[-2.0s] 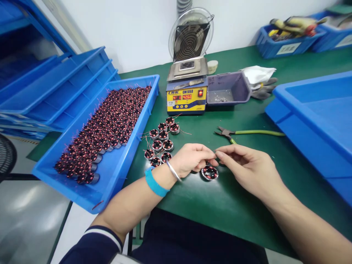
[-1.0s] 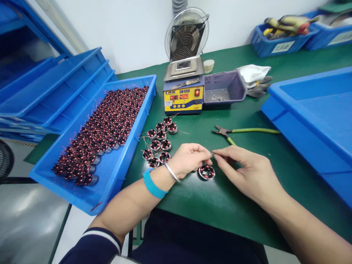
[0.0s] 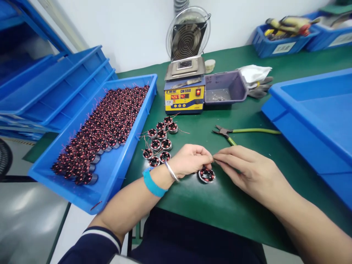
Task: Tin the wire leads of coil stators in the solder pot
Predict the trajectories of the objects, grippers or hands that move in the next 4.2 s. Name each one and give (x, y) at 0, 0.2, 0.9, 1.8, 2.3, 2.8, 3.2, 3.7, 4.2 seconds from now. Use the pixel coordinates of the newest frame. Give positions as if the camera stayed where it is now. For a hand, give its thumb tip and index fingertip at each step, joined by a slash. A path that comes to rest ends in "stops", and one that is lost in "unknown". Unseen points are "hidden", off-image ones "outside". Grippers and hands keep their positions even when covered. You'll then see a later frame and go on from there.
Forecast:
copper-wound coil stator: (207, 175) (205, 177) (203, 180) (204, 183) (204, 183) (203, 182) (211, 171) (217, 152) (202, 151)
left hand: (213, 160)/(212, 161) (212, 164)/(211, 164) (211, 169)/(211, 170) (213, 172)/(212, 172) (213, 171)/(211, 172) (211, 170)/(210, 171) (220, 154)/(211, 156) (193, 125)/(189, 131) (190, 122)/(186, 135)
right hand: (218, 160)/(211, 160) (217, 162)/(213, 164) (217, 169)/(212, 170) (216, 165)/(221, 180) (219, 170)/(215, 173) (222, 172)/(215, 172) (208, 178)/(214, 165) (205, 161)/(209, 146) (191, 161)/(196, 148)

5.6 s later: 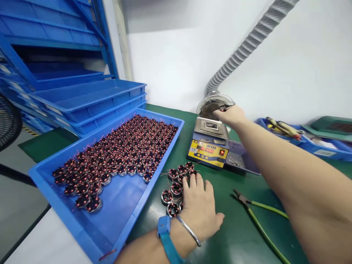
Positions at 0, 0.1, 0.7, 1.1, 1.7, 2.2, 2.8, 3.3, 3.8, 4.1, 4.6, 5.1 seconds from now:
copper-wound coil stator: (224, 109) (222, 109) (221, 111) (286, 145) outside outside outside hidden hidden hidden hidden hidden
copper-wound coil stator: (193, 175) (193, 175) (193, 175) (193, 175) (208, 195) (225, 218) (219, 214) (217, 219) (218, 226) (218, 227) (219, 231) (223, 239)
left hand: (224, 213)/(206, 180) (224, 213)/(206, 180) (224, 212)/(205, 180) (222, 209)/(204, 183) (211, 207)/(215, 194) (225, 223)/(231, 220) (233, 225)/(220, 215) (220, 206)/(221, 204) (224, 211)/(226, 210) (224, 211)/(226, 210) (225, 218)/(227, 212) (232, 223)/(231, 216)
right hand: (214, 112)/(220, 112) (213, 113)/(218, 114) (211, 115)/(216, 118) unknown

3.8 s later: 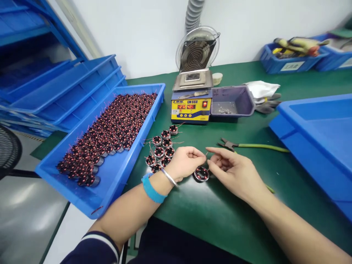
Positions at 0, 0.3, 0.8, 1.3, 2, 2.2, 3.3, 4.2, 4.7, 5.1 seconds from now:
copper-wound coil stator: (201, 174) (201, 174) (201, 177) (205, 182) (204, 182) (205, 183) (204, 182) (204, 185) stops
left hand: (205, 160)/(205, 158) (205, 159)/(205, 158) (207, 165)/(206, 160) (211, 167)/(209, 162) (210, 164)/(209, 166) (210, 165)/(209, 167) (213, 166)/(212, 167) (214, 171)/(213, 171) (213, 176)/(213, 177) (211, 174)/(212, 175)
right hand: (207, 162)/(202, 151) (205, 160)/(204, 151) (205, 163)/(206, 158) (211, 152)/(211, 153) (210, 163)/(212, 162) (209, 163)/(211, 164) (216, 168)/(209, 164) (221, 170)/(214, 169) (214, 172)/(217, 181) (222, 175)/(215, 174)

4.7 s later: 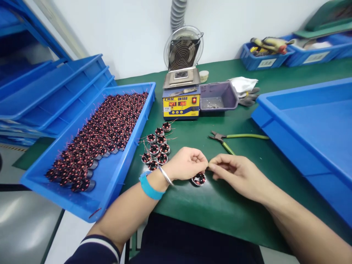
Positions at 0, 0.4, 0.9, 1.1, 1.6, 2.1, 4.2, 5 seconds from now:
copper-wound coil stator: (199, 178) (199, 177) (199, 180) (199, 180) (199, 179) (198, 180) (186, 41) (183, 45)
left hand: (206, 166)/(206, 167) (205, 165)/(206, 166) (205, 166)/(206, 167) (205, 166)/(206, 167) (204, 166)/(205, 167) (205, 166)/(205, 167) (197, 157)/(184, 143) (199, 158)/(185, 137)
right hand: (207, 162)/(211, 171) (214, 164)/(208, 164) (213, 164)/(208, 166) (213, 165)/(207, 166) (212, 165)/(208, 166) (214, 167)/(208, 167) (180, 54)/(188, 51) (179, 55)/(188, 57)

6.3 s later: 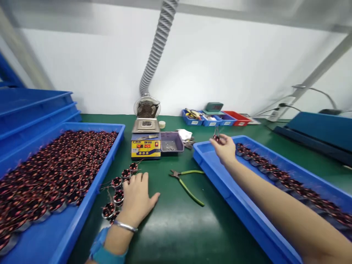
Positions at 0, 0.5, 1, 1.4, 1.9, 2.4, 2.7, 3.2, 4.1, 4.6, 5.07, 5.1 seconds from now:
copper-wound coil stator: (217, 139) (238, 147) (227, 149) (227, 149) (227, 149) hidden hidden hidden hidden hidden hidden hidden
copper-wound coil stator: hidden hidden (158, 193) (163, 205) (170, 211) (169, 210) (169, 211) (169, 211) (168, 213) stops
large blue plastic tray: (269, 183) (269, 183) (269, 183) (260, 183) (271, 181) (208, 165) stops
left hand: (155, 189)/(149, 176) (164, 192)/(160, 176) (158, 194)/(157, 193) (163, 204)/(162, 204) (173, 214)/(167, 210) (167, 195)/(166, 192) (170, 198)/(169, 196) (169, 202)/(169, 197) (170, 202)/(169, 197) (168, 202)/(167, 194) stops
right hand: (211, 134)/(213, 132) (232, 144)/(240, 141) (190, 170)/(188, 158) (240, 200)/(243, 206) (265, 217)/(258, 210) (164, 196)/(164, 191) (172, 195)/(168, 184) (169, 195)/(169, 189) (169, 199)/(169, 194) (171, 197)/(168, 191) (167, 197)/(167, 191) (167, 198)/(167, 191)

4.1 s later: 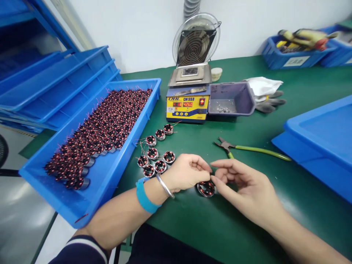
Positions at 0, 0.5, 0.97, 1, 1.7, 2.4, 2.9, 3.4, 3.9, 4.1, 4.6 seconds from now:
right hand: (209, 174)/(210, 168) (213, 172)/(210, 164) (207, 172)/(208, 163) (207, 172)/(208, 163) (214, 168)/(207, 165) (215, 169)/(211, 172) (217, 171)/(213, 177) (223, 166)/(216, 169) (215, 171)/(215, 176) (216, 172)/(214, 177) (218, 170)/(217, 178)

